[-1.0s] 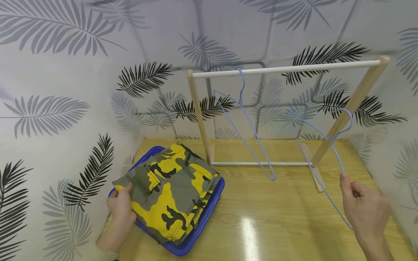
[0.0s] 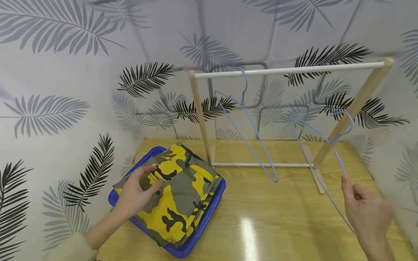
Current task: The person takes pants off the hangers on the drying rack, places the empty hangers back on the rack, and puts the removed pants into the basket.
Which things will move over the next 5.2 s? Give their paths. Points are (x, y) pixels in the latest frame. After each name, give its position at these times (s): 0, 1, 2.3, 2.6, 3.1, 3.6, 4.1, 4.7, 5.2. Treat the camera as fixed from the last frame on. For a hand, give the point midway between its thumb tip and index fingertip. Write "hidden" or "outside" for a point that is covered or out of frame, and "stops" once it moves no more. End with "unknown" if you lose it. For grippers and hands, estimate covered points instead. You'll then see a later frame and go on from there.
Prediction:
left hand: (165, 171) (191, 206) (197, 207) (195, 191) (190, 175) (188, 180) (187, 183) stops

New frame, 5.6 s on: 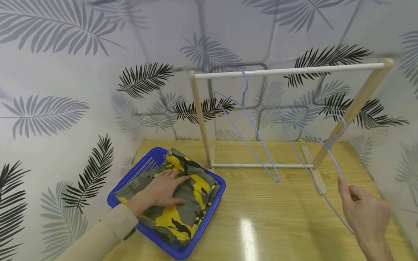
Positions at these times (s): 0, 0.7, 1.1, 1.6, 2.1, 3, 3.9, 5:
left hand: (192, 184) (204, 191) (205, 195) (206, 197) (200, 195) (163, 190) (163, 191) (164, 180)

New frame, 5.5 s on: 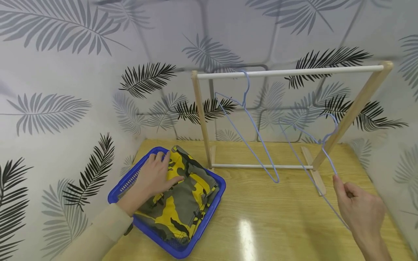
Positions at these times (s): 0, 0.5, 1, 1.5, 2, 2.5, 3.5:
light blue wire hanger: (316, 159) (316, 157) (318, 152) (319, 143) (319, 137) (320, 130) (313, 111)
left hand: (181, 162) (195, 151) (202, 141) (204, 137) stops
right hand: (328, 186) (328, 182) (330, 177) (334, 170) (335, 163) (337, 156) (335, 135)

